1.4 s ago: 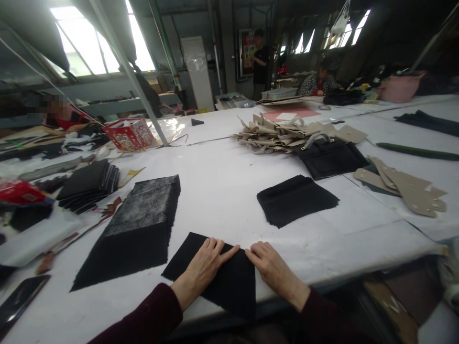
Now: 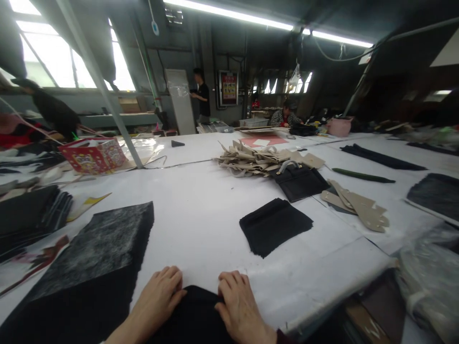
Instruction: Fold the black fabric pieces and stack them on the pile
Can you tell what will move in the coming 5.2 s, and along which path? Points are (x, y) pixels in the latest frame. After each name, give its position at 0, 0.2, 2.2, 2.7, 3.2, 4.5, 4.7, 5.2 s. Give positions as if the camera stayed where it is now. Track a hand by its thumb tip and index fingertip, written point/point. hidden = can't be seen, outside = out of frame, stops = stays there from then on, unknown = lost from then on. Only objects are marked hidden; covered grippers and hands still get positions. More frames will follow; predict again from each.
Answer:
black fabric piece: (195, 317) (225, 304) (276, 223) stops
black fabric piece: hidden hidden hidden outside (184, 336) (170, 325) (171, 323) (166, 328)
left hand: (185, 289)/(182, 293) (209, 287)/(209, 288) unknown
right hand: (222, 306)/(219, 299) (256, 295)/(243, 283) (134, 276)/(117, 283) (150, 274)/(150, 293) (179, 280)/(178, 285) (181, 286)/(170, 279) stops

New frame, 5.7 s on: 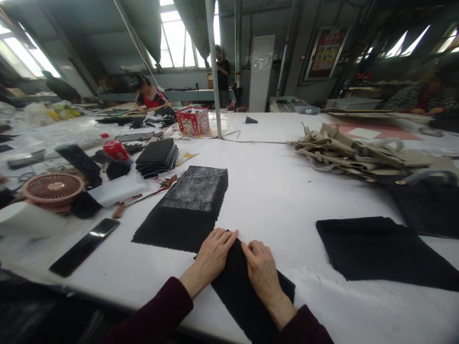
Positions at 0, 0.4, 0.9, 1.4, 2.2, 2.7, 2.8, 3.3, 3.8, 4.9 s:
black fabric piece: (240, 287) (241, 290) (246, 294) (250, 298) (252, 297) (254, 297) (254, 298) (252, 298) (248, 293) (380, 253)
left hand: (227, 246)/(239, 233) (228, 249)/(243, 240) (233, 255)/(251, 247) (239, 262)/(258, 256) (250, 273)/(271, 267) (254, 275)/(280, 274) (254, 275)/(282, 275) (256, 277)/(282, 276) (228, 247)/(238, 242) (351, 234)/(353, 233)
right hand: (250, 252)/(241, 244) (258, 260)/(249, 251) (267, 270)/(257, 260) (277, 280)/(266, 270) (291, 292)/(278, 280) (297, 299)/(283, 285) (301, 302)/(287, 288) (308, 303)/(293, 283) (289, 293)/(283, 285) (423, 246)/(400, 237)

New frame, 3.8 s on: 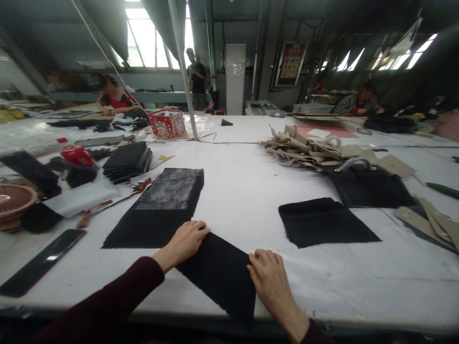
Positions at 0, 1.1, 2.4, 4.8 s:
black fabric piece: (219, 270) (319, 225) (315, 222) (315, 222)
left hand: (202, 236)/(211, 232) (301, 212)/(303, 211) (172, 219)/(174, 222) unknown
right hand: (252, 264)/(248, 259) (347, 214)/(335, 210) (281, 214)/(279, 206) (186, 221)/(180, 212)

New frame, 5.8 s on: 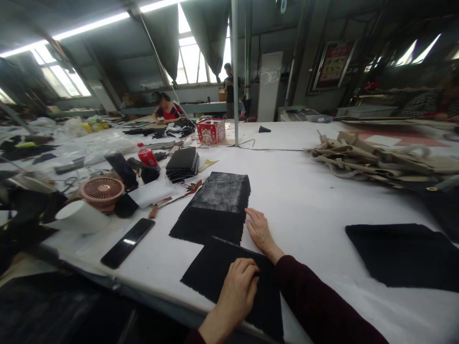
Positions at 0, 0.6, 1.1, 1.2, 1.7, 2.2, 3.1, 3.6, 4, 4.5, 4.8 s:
black fabric piece: (231, 285) (260, 300) (269, 305) (269, 307) (270, 310) (271, 314) (270, 308) (264, 300) (260, 293) (259, 293) (264, 290)
left hand: (255, 281)/(263, 277) (251, 286)/(259, 275) (261, 288)/(265, 274) (262, 287)/(263, 272) (261, 283)/(260, 268) (263, 284)/(264, 271) (262, 281)/(262, 268) (248, 264)/(258, 248) (246, 261)/(254, 247) (248, 260)/(253, 247) (253, 246)/(256, 237)
right hand: (251, 221)/(245, 211) (256, 258)/(254, 258) (266, 261)/(264, 257) (266, 261)/(265, 258) (268, 262)/(262, 259) (268, 269)/(263, 266) (267, 269)/(260, 261) (265, 267)/(255, 254) (264, 266)/(255, 252) (264, 265)/(254, 253) (263, 255)/(256, 244)

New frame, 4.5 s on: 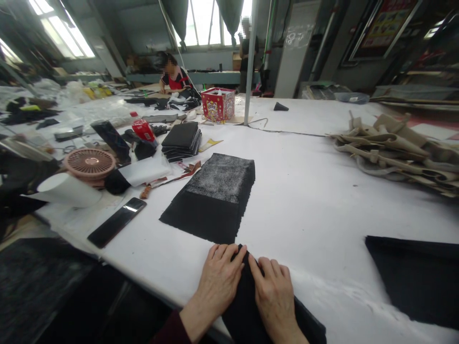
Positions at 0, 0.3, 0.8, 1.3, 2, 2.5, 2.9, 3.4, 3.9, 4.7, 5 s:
black fabric piece: (248, 306) (252, 297) (251, 294) (249, 294) (247, 292) (245, 292) (246, 294) (247, 294) (248, 293) (245, 295) (246, 295)
left hand: (240, 263)/(249, 249) (248, 248)/(254, 237) (244, 252)/(257, 240) (244, 254)/(264, 243) (246, 254)/(269, 249) (248, 259)/(269, 251) (250, 262)/(274, 258) (255, 266)/(281, 266) (258, 275)/(289, 277) (278, 296)/(310, 298) (279, 301)/(318, 310)
right hand: (258, 272)/(249, 256) (259, 258)/(253, 245) (269, 261)/(262, 249) (283, 275)/(272, 261) (282, 277)/(272, 262) (284, 279)/(275, 264) (290, 288)/(281, 274) (299, 300)/(290, 285) (312, 318)/(301, 297) (324, 333)/(316, 314) (334, 343)/(324, 320)

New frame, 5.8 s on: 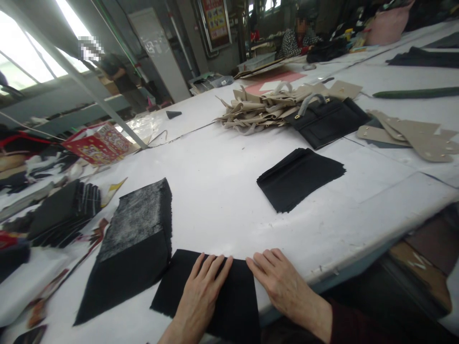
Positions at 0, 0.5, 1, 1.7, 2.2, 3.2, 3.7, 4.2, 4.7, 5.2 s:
black fabric piece: (214, 292) (214, 287) (261, 244) (299, 182) (280, 180) (280, 180) hidden hidden hidden hidden
stack of glue-coated black fabric pieces: (130, 244) (130, 244) (130, 244) (130, 244) (137, 237) (118, 293) (138, 267) (121, 274) (111, 285) (126, 282)
left hand: (208, 283)/(233, 259) (192, 259)/(194, 255) (237, 229)/(241, 232) (257, 183)/(252, 174) (115, 250)/(109, 246) (44, 343)/(41, 342) (105, 242)/(98, 229) (71, 239)/(87, 234) (67, 229)/(84, 232) (105, 237)/(111, 230)
right hand: (262, 277)/(246, 260) (259, 259)/(246, 260) (289, 227)/(276, 223) (302, 157)/(293, 145) (240, 192)/(239, 188) (158, 265)/(161, 263) (161, 207)/(158, 198) (127, 209)/(140, 216) (125, 260)/(135, 236) (135, 258)/(144, 252)

